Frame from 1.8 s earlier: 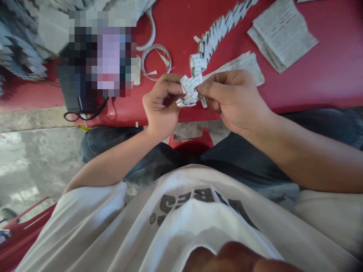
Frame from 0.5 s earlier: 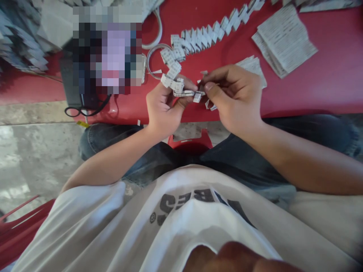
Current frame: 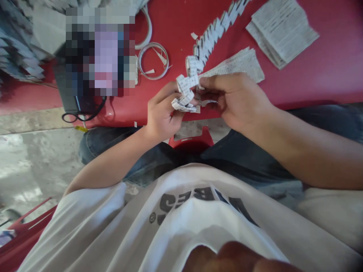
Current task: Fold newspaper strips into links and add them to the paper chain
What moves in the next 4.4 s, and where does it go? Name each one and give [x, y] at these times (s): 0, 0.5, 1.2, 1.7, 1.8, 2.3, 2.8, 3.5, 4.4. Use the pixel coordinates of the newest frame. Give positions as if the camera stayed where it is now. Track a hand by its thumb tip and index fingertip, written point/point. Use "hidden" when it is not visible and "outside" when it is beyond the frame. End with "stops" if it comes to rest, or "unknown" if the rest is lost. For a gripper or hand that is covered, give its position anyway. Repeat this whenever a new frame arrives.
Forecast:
zigzag newspaper chain: [205, 44] [196, 39] [189, 40] [184, 42] [184, 41] [187, 47] [187, 53] [185, 51] [183, 53]
small folded newspaper link: [206, 102] [195, 88] [191, 97] [190, 97] [190, 97] [192, 105] [193, 107] [193, 97] [192, 99]
left hand: [188, 108]/[188, 105] [186, 101]/[182, 93] [182, 97]/[178, 92] [187, 99]/[180, 89] [187, 101]/[182, 91] [191, 101]/[181, 98] [192, 100]/[182, 99] [190, 100]/[180, 93] [192, 101]/[183, 96]
right hand: [198, 75]/[201, 86] [187, 93]/[198, 96] [198, 96]/[197, 109] [194, 95]/[195, 106] [193, 98]/[193, 108] [193, 101]/[193, 95] [199, 98]/[195, 103] [197, 96]/[197, 97] [197, 96]/[195, 102]

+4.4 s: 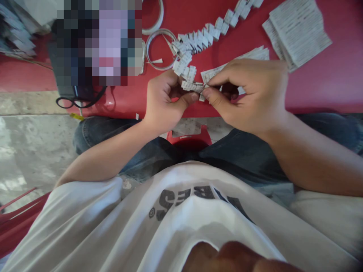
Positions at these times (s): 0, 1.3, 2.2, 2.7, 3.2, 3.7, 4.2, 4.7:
zigzag newspaper chain: [199, 40] [200, 40] [197, 34] [195, 35] [197, 35] [197, 37] [198, 31] [197, 34]
small folded newspaper link: [202, 94] [200, 92] [198, 86] [197, 92] [197, 98] [195, 102] [191, 91] [185, 107]
left hand: [203, 95]/[192, 90] [205, 94]/[187, 94] [200, 75]/[184, 77] [203, 76]/[184, 84] [202, 75]/[185, 85] [200, 84]/[186, 86] [200, 84]/[192, 100] [182, 100]/[186, 109]
right hand: [209, 90]/[205, 96] [200, 98]/[207, 104] [201, 98]/[195, 83] [198, 92]/[196, 89] [197, 86]/[197, 96] [197, 103]/[194, 97] [197, 92]/[192, 89] [191, 110]/[181, 102]

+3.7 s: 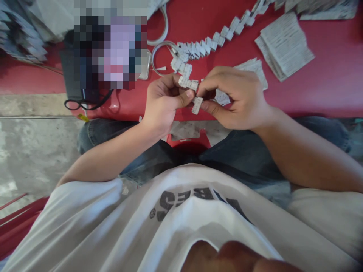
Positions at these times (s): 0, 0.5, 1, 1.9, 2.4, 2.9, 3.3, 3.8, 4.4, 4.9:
zigzag newspaper chain: [200, 50] [200, 45] [199, 47] [194, 56] [197, 56] [192, 40] [197, 15] [196, 16] [192, 18] [194, 14]
small folded newspaper link: [197, 105] [193, 95] [188, 109] [188, 103] [195, 94] [202, 93] hidden hidden hidden hidden
left hand: [202, 89]/[189, 91] [202, 89]/[194, 104] [185, 103]/[188, 112] [191, 106]/[191, 100] [202, 101]/[199, 93] [164, 61]/[184, 74] [182, 70]/[174, 63] [174, 77]/[164, 59] [179, 83]/[181, 78] [190, 93]/[193, 92]
right hand: [199, 106]/[196, 100] [199, 96]/[194, 94] [193, 113]/[184, 104] [190, 112]/[195, 107] [201, 102]/[205, 110] [208, 95]/[213, 112] [180, 107]/[184, 119] [210, 103]/[225, 93] [210, 106]/[231, 96] [219, 99]/[226, 98]

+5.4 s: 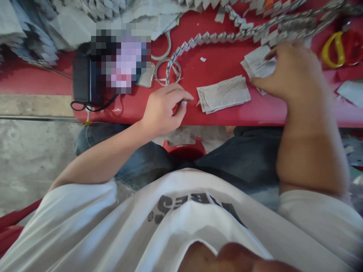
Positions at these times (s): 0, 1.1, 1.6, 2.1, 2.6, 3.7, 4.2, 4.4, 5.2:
stack of cut newspaper pieces: [259, 65] [258, 78] [224, 99] [210, 113] stops
newspaper strip: hidden hidden [229, 88] [203, 82] [207, 100] [206, 103] stops
left hand: [183, 102]/[192, 101] [186, 104]/[194, 104] [197, 107]/[197, 76] [183, 84]/[184, 78] [189, 94]/[179, 99] [202, 112]/[197, 104] [203, 124]/[198, 100] [198, 119]/[199, 97] [200, 117]/[198, 98]
right hand: [248, 82]/[269, 56] [253, 90]/[253, 73] [244, 81]/[233, 80] [205, 89]/[215, 86] [221, 83]/[220, 91] [201, 97]/[210, 90] [202, 97]/[212, 90] [202, 95]/[211, 91] [199, 98]/[206, 91]

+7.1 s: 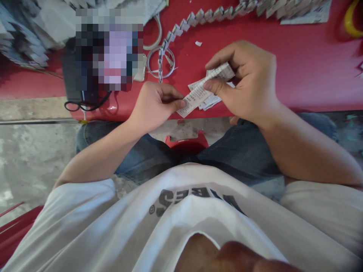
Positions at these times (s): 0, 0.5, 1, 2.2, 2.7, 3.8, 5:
newspaper strip: [203, 88] [201, 91] [197, 97] [199, 77] [193, 105] [194, 95] [195, 100]
left hand: [191, 99]/[182, 102] [188, 101]/[182, 103] [188, 101]/[182, 105] [184, 88]/[173, 82] [199, 105]/[193, 112] [193, 105]/[187, 106] [191, 108]/[186, 116]
right hand: [202, 85]/[206, 71] [201, 87]/[200, 77] [206, 86]/[201, 97] [210, 76]/[214, 68] [204, 94]/[195, 101] [195, 95]/[195, 91] [195, 94]/[193, 99]

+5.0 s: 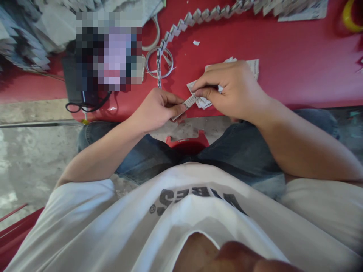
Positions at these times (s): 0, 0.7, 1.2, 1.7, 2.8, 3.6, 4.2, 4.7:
newspaper strip: [193, 99] [193, 96] [186, 90] [188, 99] [187, 94] [189, 96] [190, 93] [204, 68]
left hand: [190, 107]/[185, 115] [180, 100]/[179, 107] [181, 97]/[170, 101] [185, 103]/[180, 105] [183, 97]/[183, 91] [184, 97]/[180, 102] [171, 101]/[172, 104] [184, 98]/[179, 105]
right hand: [193, 93]/[191, 98] [203, 90]/[200, 96] [204, 95]/[202, 87] unknown

